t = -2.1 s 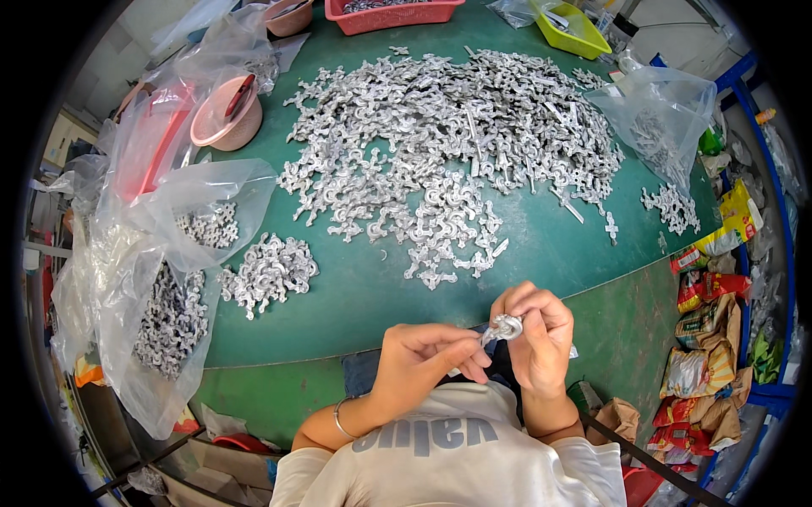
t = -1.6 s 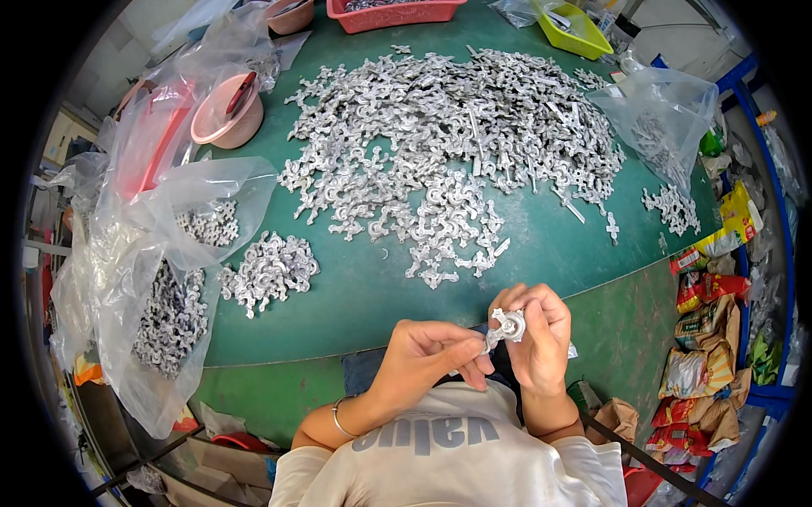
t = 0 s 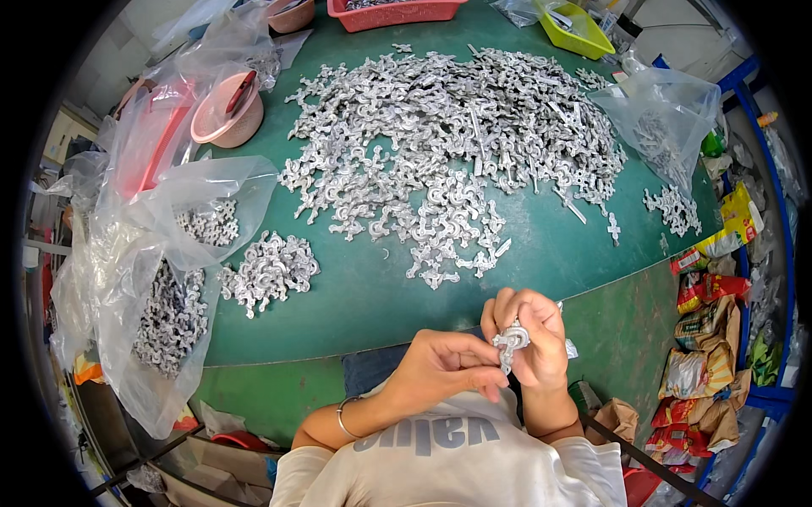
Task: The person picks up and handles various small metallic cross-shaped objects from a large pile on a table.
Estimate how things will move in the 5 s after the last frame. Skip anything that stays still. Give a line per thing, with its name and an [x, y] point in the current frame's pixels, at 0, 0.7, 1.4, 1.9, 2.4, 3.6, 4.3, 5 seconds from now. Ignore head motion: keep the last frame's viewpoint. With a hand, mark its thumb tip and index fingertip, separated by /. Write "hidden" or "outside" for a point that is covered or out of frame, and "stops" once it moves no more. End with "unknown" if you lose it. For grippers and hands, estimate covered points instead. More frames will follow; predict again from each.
silver cross-shaped metal piece: [510, 342] [500, 326] [513, 340] [518, 348] [518, 344] [598, 93] hidden hidden
silver cross-shaped metal piece: hidden hidden hidden hidden hidden hidden [506, 182] [488, 264]
small metal hand tool: hidden [521, 346] [532, 357] [537, 361] [535, 359] hidden hidden [519, 313]
left hand: [496, 375]/[503, 363] [471, 344]/[474, 320] [496, 375]/[495, 349] [510, 387]/[505, 355] unknown
right hand: [527, 307]/[509, 328] [520, 323]/[521, 313] [529, 322]/[522, 315] [534, 326]/[521, 321] [535, 322]/[522, 318] [604, 85]/[605, 84] [515, 199]/[519, 188] [514, 271]/[505, 266]

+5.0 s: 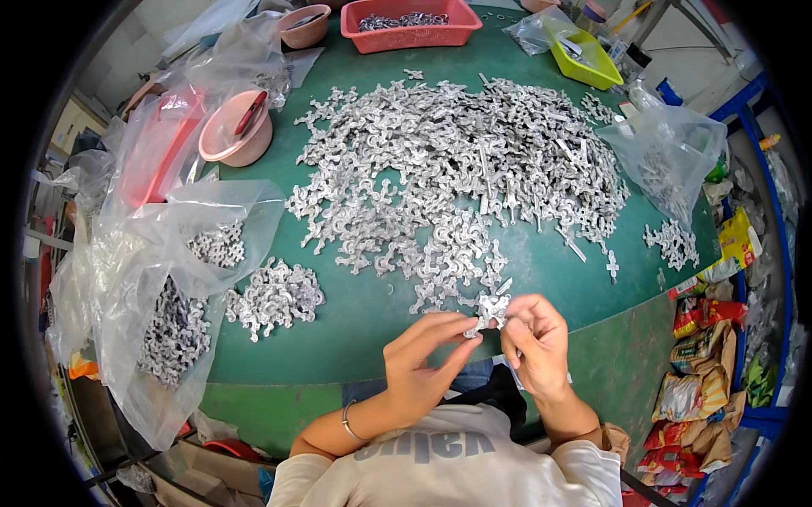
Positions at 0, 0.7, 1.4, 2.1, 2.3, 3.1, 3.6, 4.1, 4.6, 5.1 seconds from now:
silver cross-shaped metal piece: [490, 312] [494, 344] [506, 369] [510, 370] [465, 343] [317, 273] stops
silver cross-shaped metal piece: hidden [496, 260] [496, 260] [496, 260] [496, 260] [517, 271] [486, 326] [309, 290] hidden hidden
silver cross-shaped metal piece: hidden hidden hidden hidden [486, 279] [486, 279] [486, 279] [486, 279] [491, 285] [477, 336]
small metal hand tool: [516, 355] [519, 359] hidden hidden [540, 323] [544, 285] [544, 293] [543, 302] [529, 306] [534, 351]
left hand: [469, 342]/[471, 320] [458, 346]/[473, 354] [485, 396]/[495, 383] [488, 403]/[498, 388] [440, 368]/[447, 357] [421, 348]/[426, 328] [480, 359]/[472, 318] [334, 320]/[315, 298] [429, 350]/[425, 319] [452, 348]/[456, 332]
right hand: [514, 316]/[505, 310] [518, 324]/[509, 337] [516, 333]/[513, 352] [516, 338]/[510, 354] [517, 312]/[511, 313] [529, 265]/[532, 266] [509, 317]/[505, 325] [521, 285]/[522, 273] [501, 296]/[507, 290] [497, 345]/[507, 325]

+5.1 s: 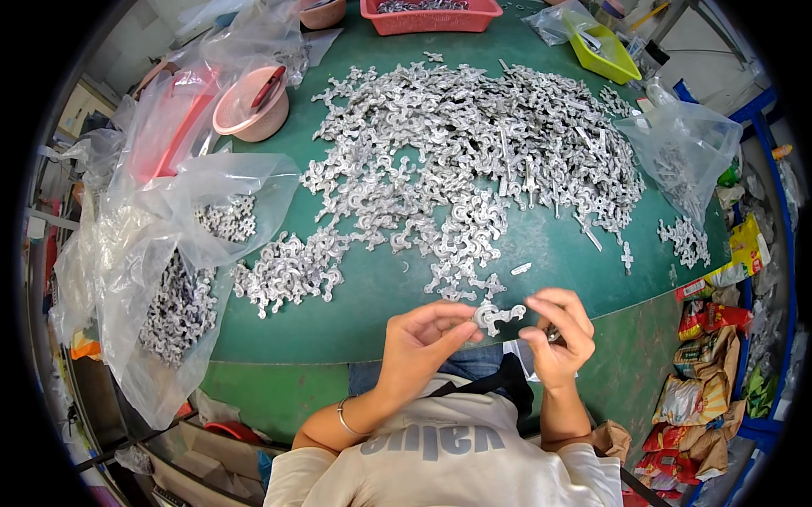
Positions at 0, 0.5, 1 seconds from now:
silver cross-shaped metal piece: [496, 316] [500, 327] [366, 272]
small metal hand tool: [553, 335] [552, 339] [558, 309]
left hand: [469, 328]/[474, 312] [476, 336]/[483, 320] [357, 293]/[352, 276]
right hand: [516, 327]/[527, 306] [516, 329]/[525, 311] [527, 299]/[533, 276]

